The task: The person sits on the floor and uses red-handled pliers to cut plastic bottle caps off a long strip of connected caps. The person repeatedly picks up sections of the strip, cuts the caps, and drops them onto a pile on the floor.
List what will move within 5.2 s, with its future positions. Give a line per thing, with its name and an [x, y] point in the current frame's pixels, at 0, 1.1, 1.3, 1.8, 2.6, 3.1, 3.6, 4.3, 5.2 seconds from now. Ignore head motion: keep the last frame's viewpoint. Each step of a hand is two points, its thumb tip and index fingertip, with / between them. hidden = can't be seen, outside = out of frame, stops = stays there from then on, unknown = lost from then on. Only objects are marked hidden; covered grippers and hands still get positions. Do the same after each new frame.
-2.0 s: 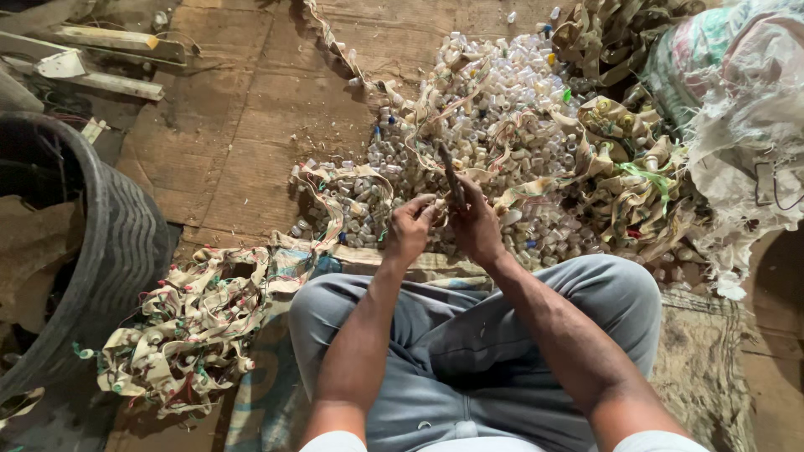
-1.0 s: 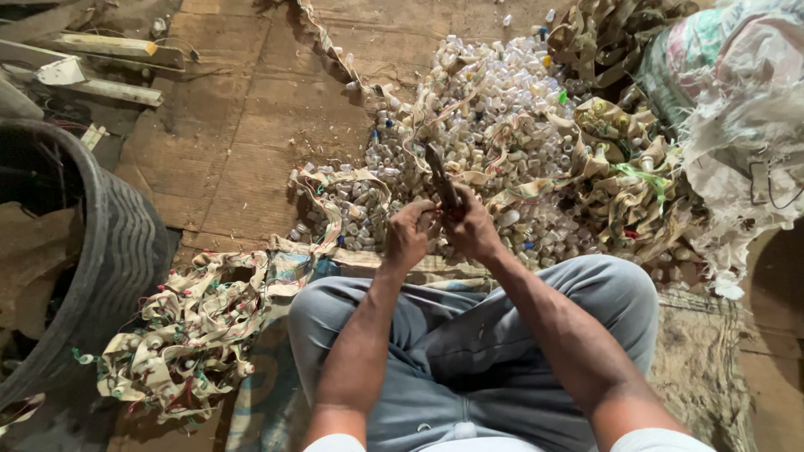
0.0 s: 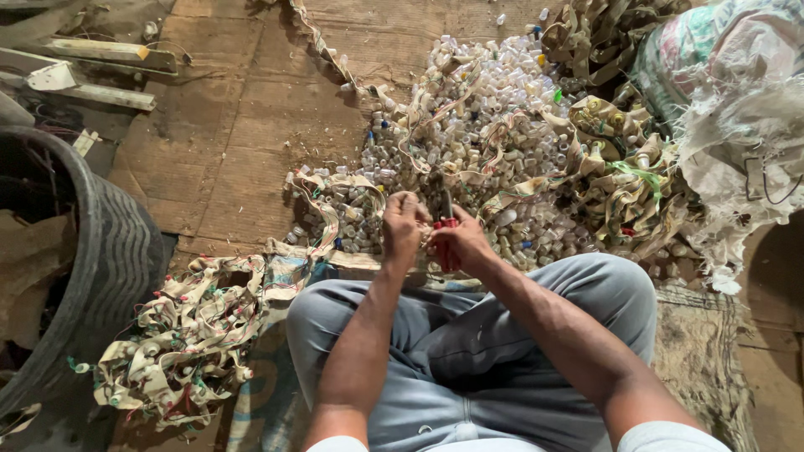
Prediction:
red-handled pliers: [446, 226] [458, 195] [444, 218] [438, 230] [432, 233] [433, 231] [433, 234] [438, 228] [459, 203]
long beige strip with plastic caps: [425, 229] [413, 218] [410, 209] [405, 211] [401, 216] [398, 213] [400, 215] [405, 216] [394, 214]
left hand: [412, 195]/[419, 196] [401, 201]/[388, 180] [394, 191]/[374, 170] [388, 189]/[367, 167] [392, 192]/[391, 186] [388, 193]/[389, 189] [391, 196]/[391, 189] [393, 193]/[385, 181] [393, 196]/[389, 191]
right hand: [430, 231]/[433, 210] [455, 233]/[457, 222] [463, 246]/[453, 240] [459, 257]/[451, 250] [449, 265]/[443, 261] [451, 266]/[438, 255] [450, 267]/[436, 253] [448, 252]/[442, 246] [466, 228]/[460, 230]

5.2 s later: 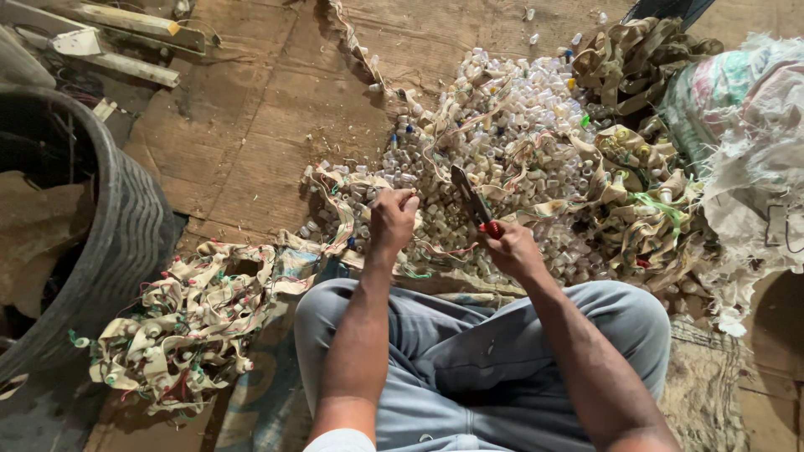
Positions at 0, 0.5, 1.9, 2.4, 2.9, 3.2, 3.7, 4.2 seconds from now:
red-handled pliers: [479, 210] [460, 233] [459, 237] [457, 237] [495, 226] [470, 222] [466, 208] [463, 208]
long beige strip with plastic caps: [413, 213] [422, 215] [427, 225] [421, 230] [424, 232] [424, 224] [407, 217] [434, 243]
left hand: [416, 195]/[411, 190] [413, 179]/[422, 190] [426, 201]/[426, 212] [418, 201]/[426, 211] [424, 204]/[424, 216] [419, 197]/[427, 198] [382, 177]/[393, 180] [420, 201]/[427, 207]
right hand: [483, 235]/[476, 236] [462, 260]/[464, 259] [471, 258]/[469, 251] [465, 259]/[460, 240] [490, 223]/[491, 231] [467, 239]/[472, 243] [464, 230]/[454, 222] [447, 231]/[453, 222]

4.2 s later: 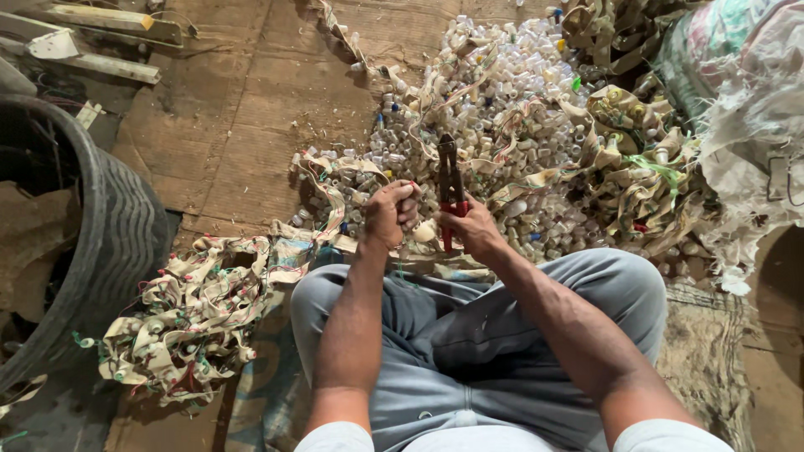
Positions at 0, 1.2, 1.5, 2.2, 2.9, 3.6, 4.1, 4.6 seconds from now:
red-handled pliers: [451, 191] [459, 191] [453, 213] [441, 221] [445, 223] [441, 221] [460, 210] [456, 210]
long beige strip with plastic caps: [423, 229] [420, 217] [413, 211] [415, 212] [414, 213] [413, 212] [410, 216] [398, 199]
left hand: [407, 186]/[415, 192] [422, 192]/[422, 188] [412, 181]/[408, 175] [411, 186]/[410, 188] [412, 193]/[410, 203] [410, 189]/[410, 184] [396, 184]/[399, 183] [389, 170]/[402, 164]
right hand: [436, 215]/[443, 206] [451, 208]/[451, 206] [449, 228]/[448, 231] [447, 244]/[444, 234] [450, 243]/[446, 226] [459, 248]/[440, 218] [450, 221]/[451, 237] [452, 224]/[451, 232]

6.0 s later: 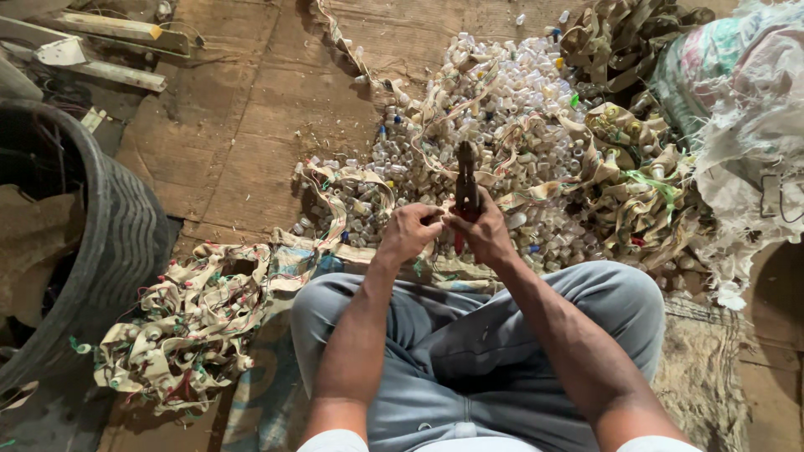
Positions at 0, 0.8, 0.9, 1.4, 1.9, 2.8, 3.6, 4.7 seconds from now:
red-handled pliers: [466, 196] [477, 203] [475, 205] [469, 208] [511, 190] [471, 238] [462, 243] [462, 243]
long beige strip with plastic caps: [441, 213] [449, 222] [449, 222] [445, 220] [431, 231] [430, 224] stops
left hand: [439, 225]/[437, 212] [445, 226]/[449, 215] [450, 228]/[446, 228] [442, 221]/[445, 216] [429, 216]/[429, 214] [429, 206]/[429, 203] [425, 202]/[428, 206] [431, 210]/[424, 213]
right hand: [447, 217]/[458, 198] [458, 213]/[470, 203] [457, 213]/[470, 202] [452, 215]/[462, 206] [495, 202]/[492, 207] [468, 252]/[466, 247] [465, 264]/[460, 231] [473, 269]/[460, 237]

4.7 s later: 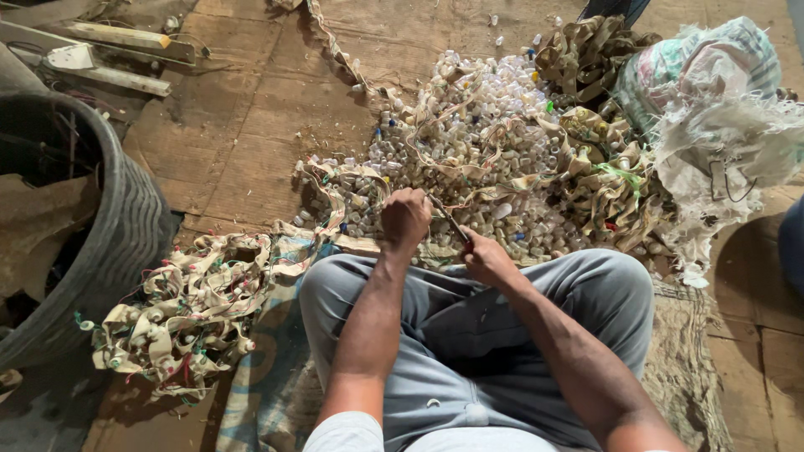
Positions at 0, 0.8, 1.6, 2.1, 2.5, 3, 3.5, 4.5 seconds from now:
red-handled pliers: [457, 230] [457, 233] [476, 220] [443, 227] [442, 228] [450, 233] [452, 238] [462, 228]
long beige strip with plastic caps: [428, 207] [433, 209] [395, 190] [411, 194] [418, 202] [419, 208] [423, 204] [411, 204]
left hand: [428, 197]/[422, 200] [432, 200]/[429, 206] [383, 154]/[387, 159] [409, 174]/[414, 183] [415, 182]/[418, 182] [417, 188]/[421, 185] [418, 185]/[418, 178] [404, 181]/[407, 180]
right hand: [469, 255]/[456, 225] [470, 256]/[454, 233] [466, 230]/[472, 247] [442, 241]/[445, 249] [440, 247]/[444, 249] [450, 254]/[455, 250] [454, 263]/[460, 260] [450, 230]/[456, 241]

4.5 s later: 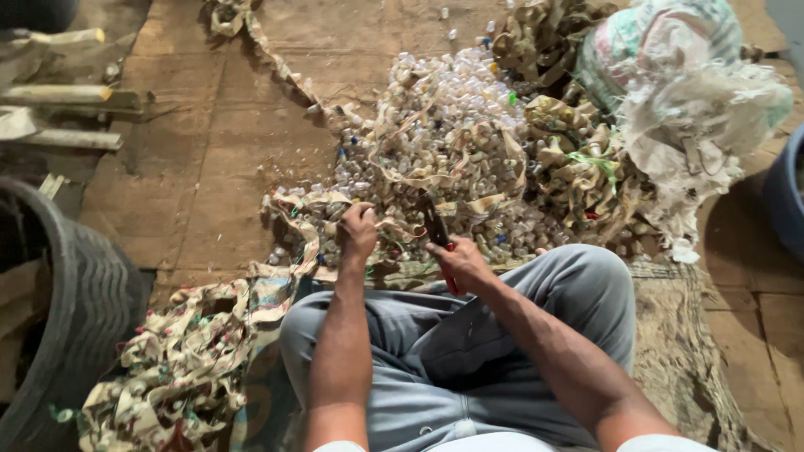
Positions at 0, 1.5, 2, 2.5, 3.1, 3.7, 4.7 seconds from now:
red-handled pliers: [438, 237] [433, 206] [440, 202] [433, 225] [423, 235] [423, 238] [440, 231]
long beige strip with plastic caps: [382, 222] [406, 227] [415, 226] [403, 229] [394, 228] [394, 231] [388, 238]
left hand: [371, 201]/[374, 199] [414, 226]/[403, 215] [414, 231]/[415, 219] [395, 208]/[396, 207] [386, 199]/[389, 204] [391, 203]/[391, 198] [390, 212]/[399, 215]
right hand: [426, 242]/[434, 252] [419, 217]/[423, 217] [425, 214]/[432, 209] [429, 236]/[431, 233] [426, 257]/[418, 241] [435, 261]/[424, 238] [445, 236]/[449, 243]

